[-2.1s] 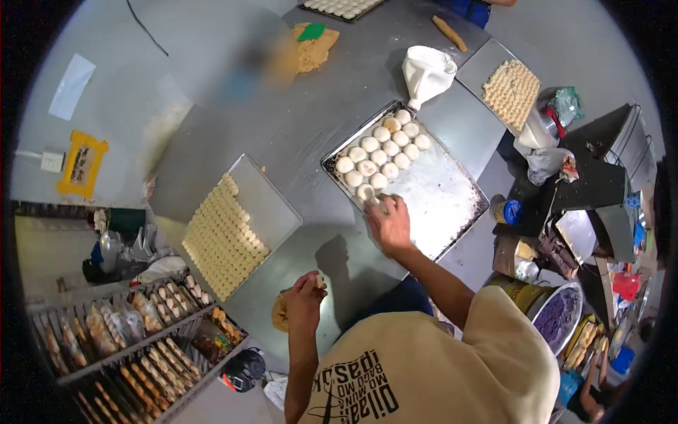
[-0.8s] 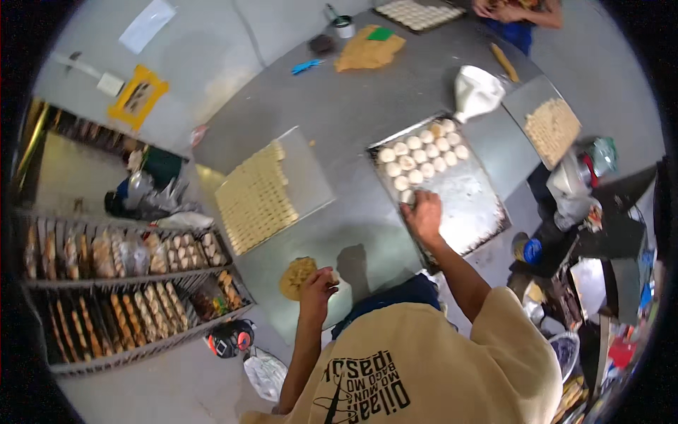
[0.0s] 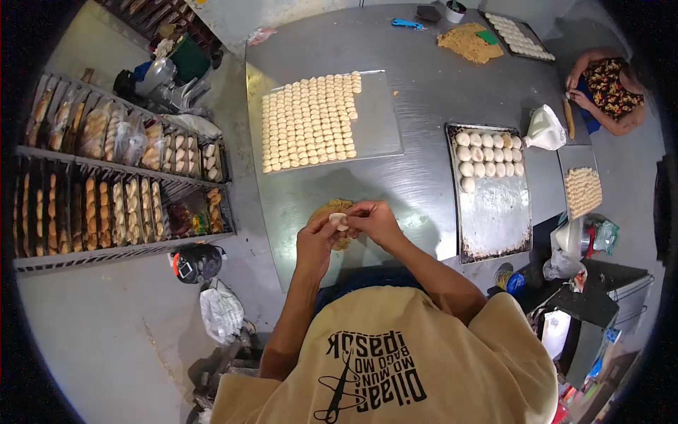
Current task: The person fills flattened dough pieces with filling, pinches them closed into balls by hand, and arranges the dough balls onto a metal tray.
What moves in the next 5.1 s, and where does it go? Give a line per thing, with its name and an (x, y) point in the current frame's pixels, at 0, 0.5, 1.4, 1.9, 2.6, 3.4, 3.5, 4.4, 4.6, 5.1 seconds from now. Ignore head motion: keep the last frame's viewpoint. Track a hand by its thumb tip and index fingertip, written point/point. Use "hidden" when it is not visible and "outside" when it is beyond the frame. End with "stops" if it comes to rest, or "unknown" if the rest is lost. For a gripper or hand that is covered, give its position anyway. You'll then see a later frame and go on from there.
pale dough piece: (338, 220) (311, 241) (318, 244) (327, 238) (363, 224) (394, 216) (395, 213) (408, 208) stops
small lump of brown filling: hidden hidden (364, 217) (357, 216) hidden hidden (437, 200) (410, 206) (405, 204) (407, 209)
left hand: (336, 220)/(339, 214) (314, 241)/(313, 236) (318, 242)/(317, 239) (327, 235)/(328, 233) (365, 221)/(364, 218) (396, 214)/(396, 209) (397, 210)/(396, 206) (409, 214)/(409, 199) (404, 209)/(404, 200) (397, 206)/(397, 202)
right hand: (343, 221)/(342, 218) (354, 223)/(343, 200) (364, 220)/(360, 202) (356, 219)/(354, 212) (420, 176)/(417, 201) (444, 180)/(436, 195) (436, 194)/(432, 198) (414, 212)/(406, 200) (408, 210)/(403, 200) (408, 208)/(405, 198)

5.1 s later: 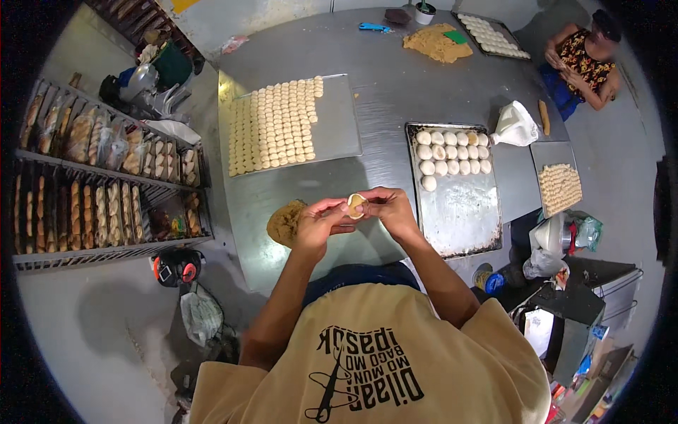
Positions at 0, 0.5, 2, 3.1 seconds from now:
left hand: (345, 205)/(347, 201) (359, 207)/(362, 196) (360, 209)/(357, 199) (335, 215)/(341, 206)
right hand: (358, 207)/(356, 196) (362, 203)/(360, 195) (360, 201)/(359, 196) (345, 176)/(355, 152)

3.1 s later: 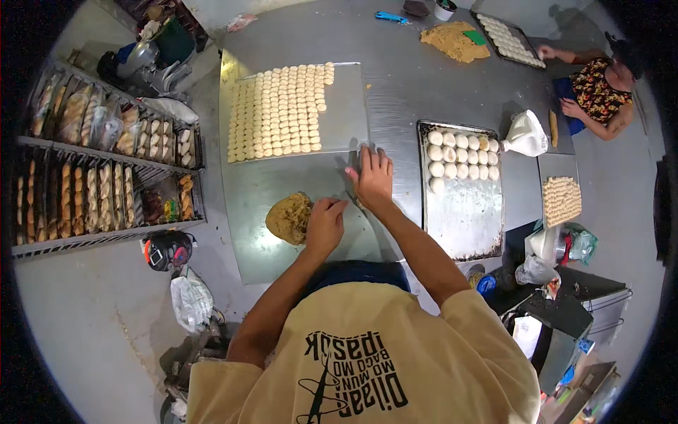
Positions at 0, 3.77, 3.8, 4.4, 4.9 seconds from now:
pale dough piece: hidden (352, 172) (349, 176) (335, 215) (266, 232)
left hand: (339, 211)/(346, 202) (346, 172)/(352, 166) (345, 177)/(351, 170) (335, 216)/(338, 208) (261, 228)/(266, 228)
right hand: (352, 171)/(365, 147) (358, 167)/(355, 160) (354, 174)/(350, 168) (339, 216)/(339, 208) (328, 217)/(323, 196)

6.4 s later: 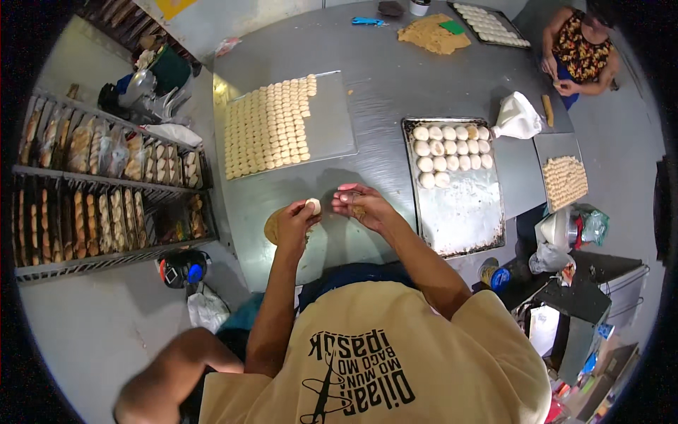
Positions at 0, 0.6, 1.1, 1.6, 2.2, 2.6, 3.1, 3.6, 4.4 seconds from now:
pale dough piece: (312, 207) (313, 217) (321, 211) (339, 203) (350, 209) (312, 216) (294, 229) (350, 216) (370, 206)
small lump of brown filling: (358, 211) (375, 191) (365, 195) (352, 199) (351, 209) (316, 218) (297, 231) (351, 217) (372, 203)
left hand: (311, 203)/(313, 201) (311, 214)/(313, 211) (322, 209)/(323, 205) (332, 201)/(338, 199) (349, 215)/(352, 202) (310, 218)/(317, 210) (293, 233)/(300, 225) (349, 216)/(355, 207) (369, 205)/(375, 198)
right hand: (347, 183)/(346, 193) (383, 174)/(371, 176) (359, 162)/(355, 184) (356, 212)/(354, 186) (357, 213)/(353, 198) (337, 205)/(339, 198) (332, 217)/(335, 213) (354, 219)/(351, 207) (371, 206)/(369, 194)

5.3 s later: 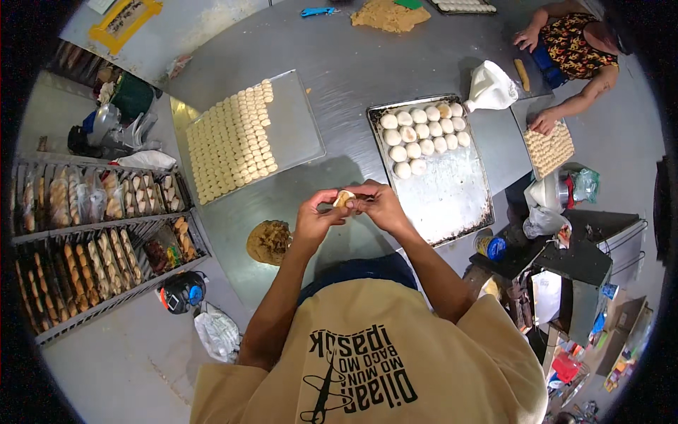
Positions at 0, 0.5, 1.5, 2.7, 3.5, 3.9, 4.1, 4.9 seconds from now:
pale dough piece: (343, 200) (337, 199) (336, 197) (337, 192) (340, 198) (341, 201) (350, 214) (430, 160)
left hand: (341, 205)/(341, 192) (336, 200)/(341, 193) (333, 198)/(336, 195) (336, 205)/(337, 197) (314, 228)/(319, 211) (304, 243)/(308, 236) (316, 233)/(317, 229) (355, 228)/(358, 225)
right hand: (347, 202)/(345, 190) (342, 200)/(341, 190) (340, 200)/(339, 191) (341, 202)/(333, 173) (316, 175)/(324, 151) (337, 207)/(334, 188) (352, 222)/(347, 210) (433, 165)/(435, 156)

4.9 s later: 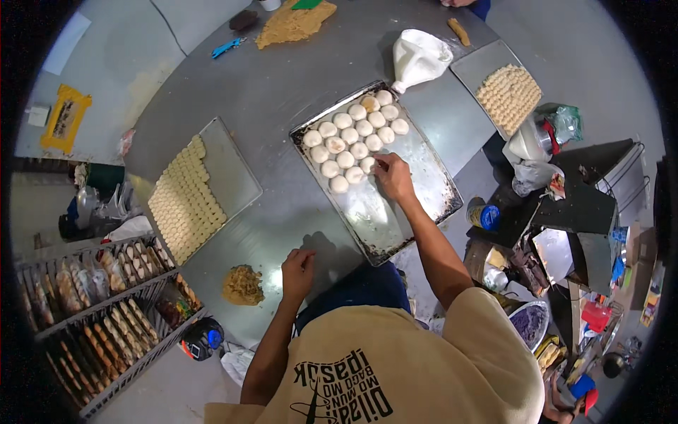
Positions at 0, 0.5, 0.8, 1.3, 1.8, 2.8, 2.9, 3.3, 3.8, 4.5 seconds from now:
pale dough piece: (204, 177) (204, 177) (204, 175) (193, 217) (216, 261) (221, 322) (225, 318) (229, 318) (235, 322) (234, 323)
small lump of brown filling: hidden hidden hidden hidden hidden (264, 277) (265, 273) (258, 281) (272, 271) (251, 285)
left hand: (311, 256)/(314, 253) (275, 270)/(275, 261) (238, 266)/(238, 259) (200, 216)/(210, 211) (218, 261)/(224, 255) (224, 320)/(224, 311) (228, 316)/(228, 308) (232, 316)/(232, 308) (237, 318)/(238, 312) (238, 320)/(237, 314)
right hand: (374, 169)/(376, 157) (244, 182)/(241, 177) (213, 177)/(210, 173) (209, 219)/(202, 215) (221, 257)/(220, 250) (269, 280)/(266, 271) (271, 281)/(269, 271) (268, 287)/(255, 280) (277, 272)/(268, 266) (257, 289)/(247, 283)

